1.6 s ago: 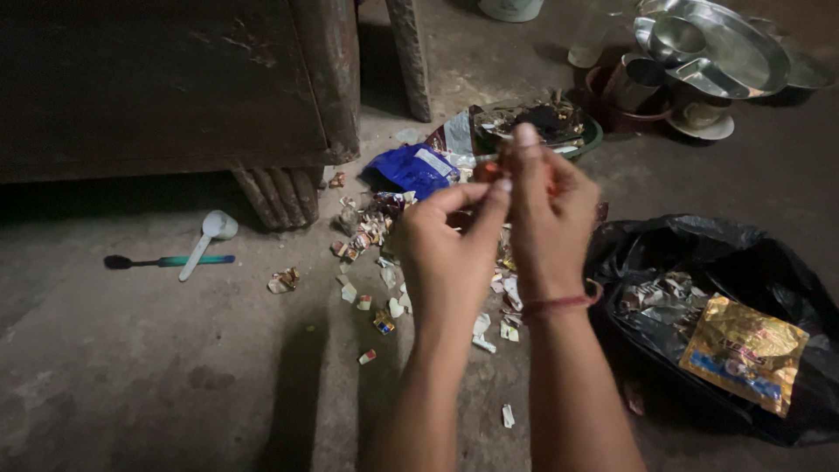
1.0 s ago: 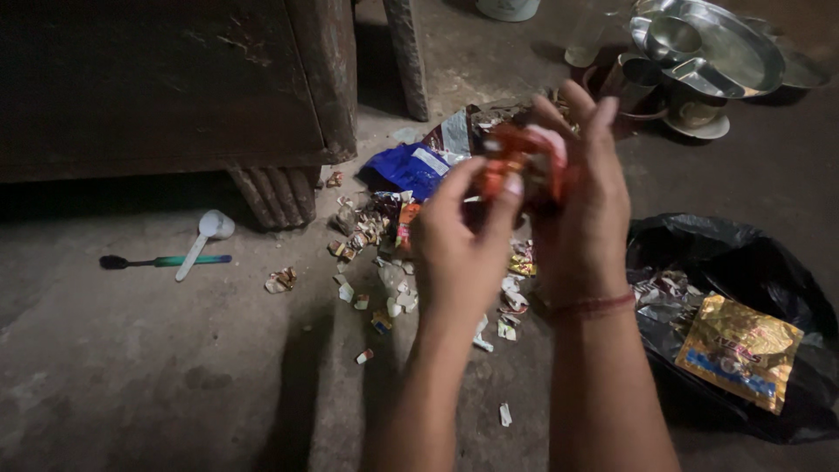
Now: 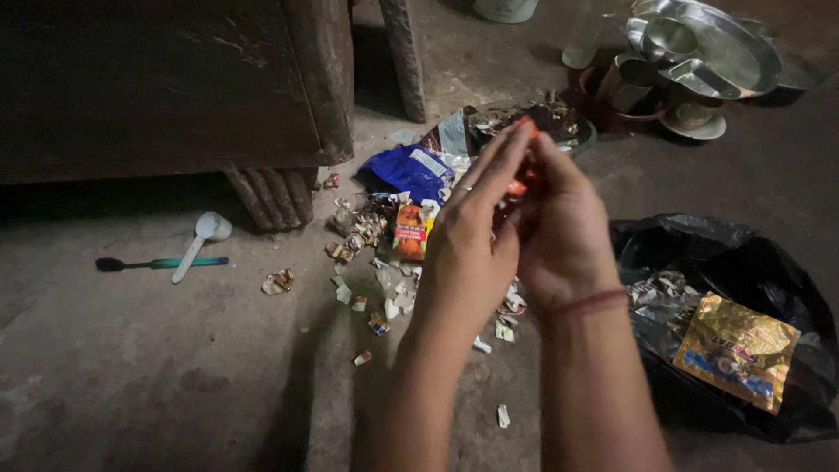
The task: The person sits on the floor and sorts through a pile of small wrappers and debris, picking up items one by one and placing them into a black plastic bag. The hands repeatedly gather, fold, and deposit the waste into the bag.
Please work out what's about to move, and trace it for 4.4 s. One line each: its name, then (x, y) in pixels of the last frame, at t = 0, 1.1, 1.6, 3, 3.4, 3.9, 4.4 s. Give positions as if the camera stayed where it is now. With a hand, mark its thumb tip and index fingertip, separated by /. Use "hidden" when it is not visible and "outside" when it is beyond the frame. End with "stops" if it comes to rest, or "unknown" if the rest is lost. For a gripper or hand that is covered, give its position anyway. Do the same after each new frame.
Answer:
crumpled orange foil wrapper: (524, 167) (491, 152) (469, 165) (434, 225) (742, 203) (687, 322) (687, 322)
left hand: (529, 209)/(527, 120) (510, 183)/(464, 138) (436, 160)/(436, 146) (435, 208)/(450, 200) (494, 189)/(499, 180) (408, 203)/(401, 193) (377, 220)/(383, 211)
right hand: (557, 136)/(529, 139) (528, 137)/(500, 138) (456, 182)/(454, 154) (425, 246)/(405, 186) (723, 209)/(768, 177) (587, 197)/(595, 190) (469, 298)/(460, 271)

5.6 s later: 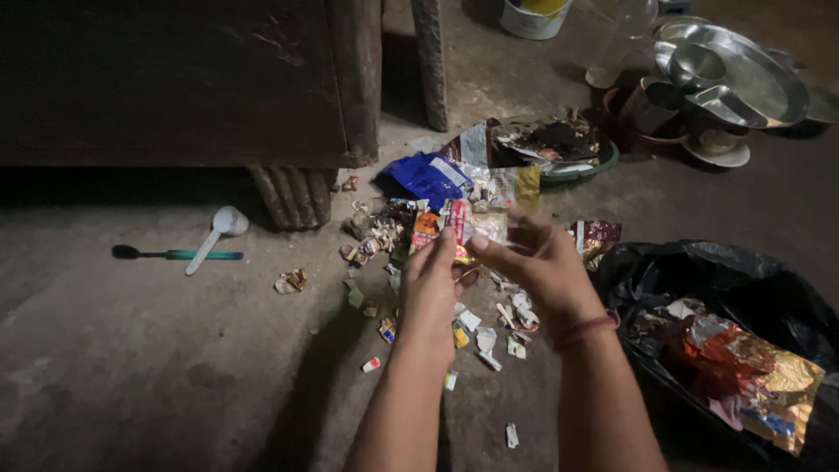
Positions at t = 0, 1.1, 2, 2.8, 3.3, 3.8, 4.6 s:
small gold, pink and white wrapper: (461, 229) (501, 210) (481, 219) (466, 203) (479, 200) (451, 224) (481, 206)
left hand: (446, 234)/(466, 235) (497, 213)/(502, 199) (490, 214)/(473, 194) (450, 213)/(447, 201) (473, 213)/(474, 201) (426, 204)/(445, 216) (451, 197)/(467, 202)
right hand: (478, 244)/(482, 216) (525, 199)/(511, 182) (511, 203)/(497, 198) (462, 223)/(473, 175) (482, 217)/(486, 177) (445, 249)/(429, 196) (472, 211)/(466, 196)

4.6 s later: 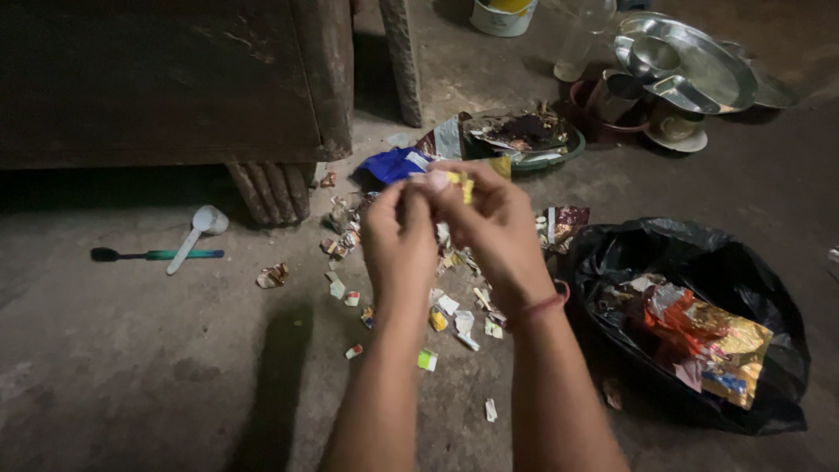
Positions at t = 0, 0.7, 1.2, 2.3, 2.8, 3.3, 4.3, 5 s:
small gold, pink and white wrapper: (446, 185) (450, 182) (422, 168) (442, 172) (415, 176) (421, 170) (414, 180) (801, 195)
left hand: (417, 178)/(434, 183) (485, 176)/(467, 177) (442, 155)/(459, 192) (444, 176)/(440, 156) (430, 177)/(401, 155) (438, 174)/(401, 159) (388, 164)/(413, 179) (470, 195)/(467, 195)
right hand: (436, 189)/(431, 176) (440, 213)/(440, 171) (444, 198)/(428, 162) (433, 201)/(440, 142) (418, 220)/(415, 157) (422, 198)/(429, 149) (411, 211)/(408, 170) (765, 195)/(788, 186)

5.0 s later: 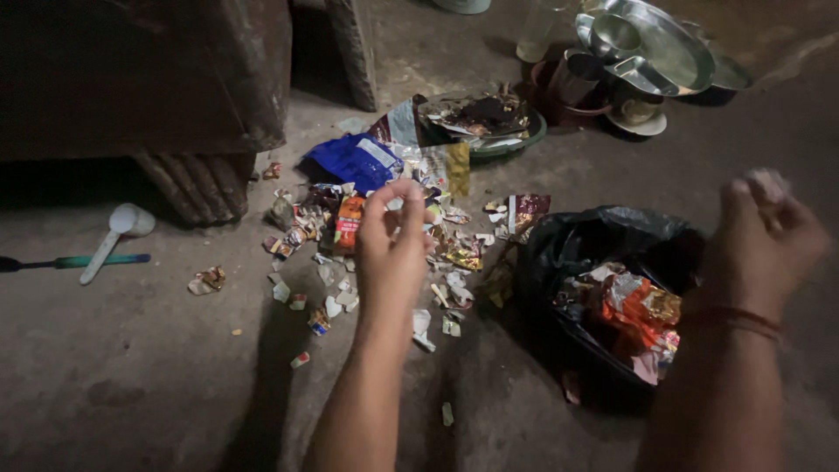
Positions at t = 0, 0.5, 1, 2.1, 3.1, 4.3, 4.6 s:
small silver and yellow foil wrapper: hidden hidden (469, 281) (374, 218) (324, 194) (390, 171) (383, 288)
left hand: (417, 192)/(416, 191) (402, 202)/(398, 194) (387, 215)/(389, 208) (367, 227)/(353, 208) (348, 173)/(333, 161) (379, 160)/(369, 7) (364, 315)/(364, 263)
right hand: (731, 188)/(754, 177) (501, 259)/(507, 226) (461, 299)/(475, 273) (376, 230)/(377, 217) (325, 248)/(348, 241) unknown

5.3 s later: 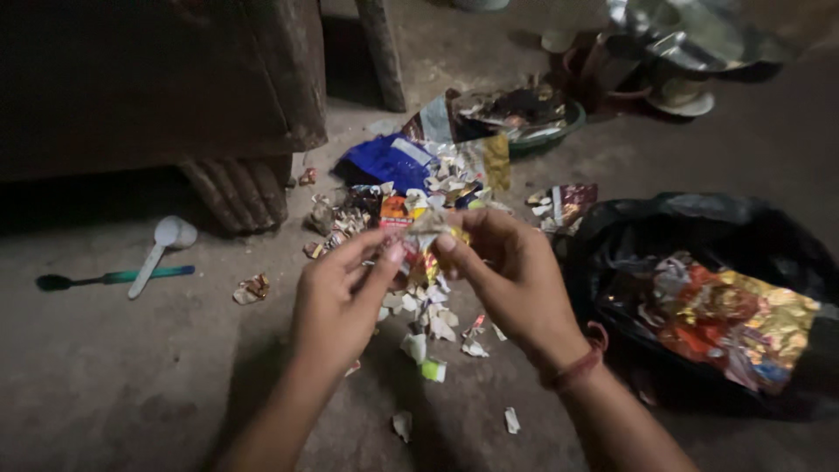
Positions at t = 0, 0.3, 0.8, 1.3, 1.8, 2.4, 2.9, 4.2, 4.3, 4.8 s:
small silver and yellow foil wrapper: (425, 243) (450, 219) (425, 235) (464, 233) (436, 267) (430, 257) (816, 122) hidden hidden hidden
orange and yellow packet with red label: (400, 212) (400, 212) (400, 212) (400, 212) (400, 212) (400, 212) (400, 212) (362, 218) (354, 232) (402, 259)
left hand: (404, 251)/(407, 225) (435, 238)/(430, 195) (425, 241)/(422, 233) (432, 223)/(452, 253) (427, 257)/(418, 255) (432, 246)/(428, 238) (451, 259)/(448, 246) (305, 215)/(294, 199) (321, 215)/(310, 200) (422, 251)/(391, 249)
right hand: (442, 244)/(444, 230) (463, 234)/(459, 202) (438, 252)/(432, 197) (452, 242)/(472, 264) (430, 289)/(414, 224) (427, 279)/(412, 237) (785, 142)/(810, 117) (384, 264)/(384, 241) (393, 264)/(395, 238) (443, 302)/(449, 236)

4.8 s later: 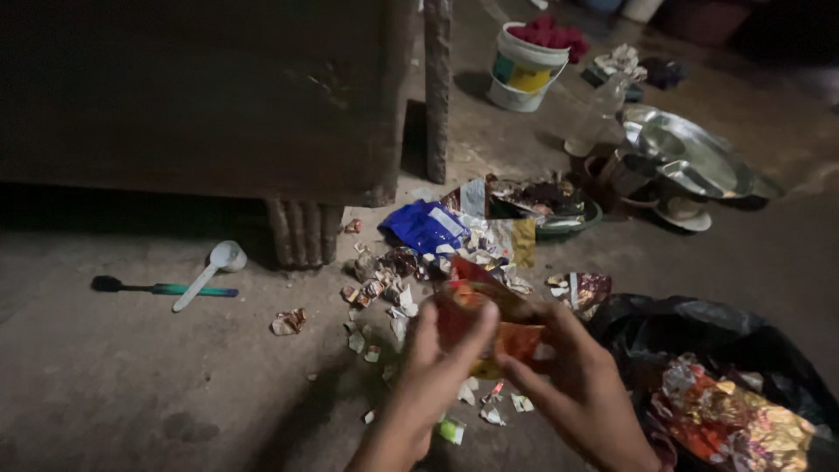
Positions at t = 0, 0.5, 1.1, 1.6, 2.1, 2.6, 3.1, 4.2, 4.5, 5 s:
orange and yellow packet with red label: (488, 321) (513, 320) (477, 313) (534, 328) (514, 337) (475, 311) (528, 323) (486, 339) (524, 345) (491, 330)
left hand: (490, 313)/(446, 303) (464, 304)/(463, 301) (434, 295)/(436, 292) (538, 371)/(520, 334) (469, 309)/(470, 303) (502, 338)/(447, 270) (506, 339)/(484, 330) (472, 319)/(464, 309) (488, 327)/(508, 327) (492, 328)/(485, 323)
right hand: (503, 365)/(512, 303) (500, 340)/(521, 307) (476, 364)/(483, 305) (506, 364)/(512, 293) (491, 383)/(488, 320) (462, 409)/(484, 308) (513, 340)/(530, 271) (488, 382)/(501, 278) (485, 387)/(483, 301) (480, 386)/(499, 284)

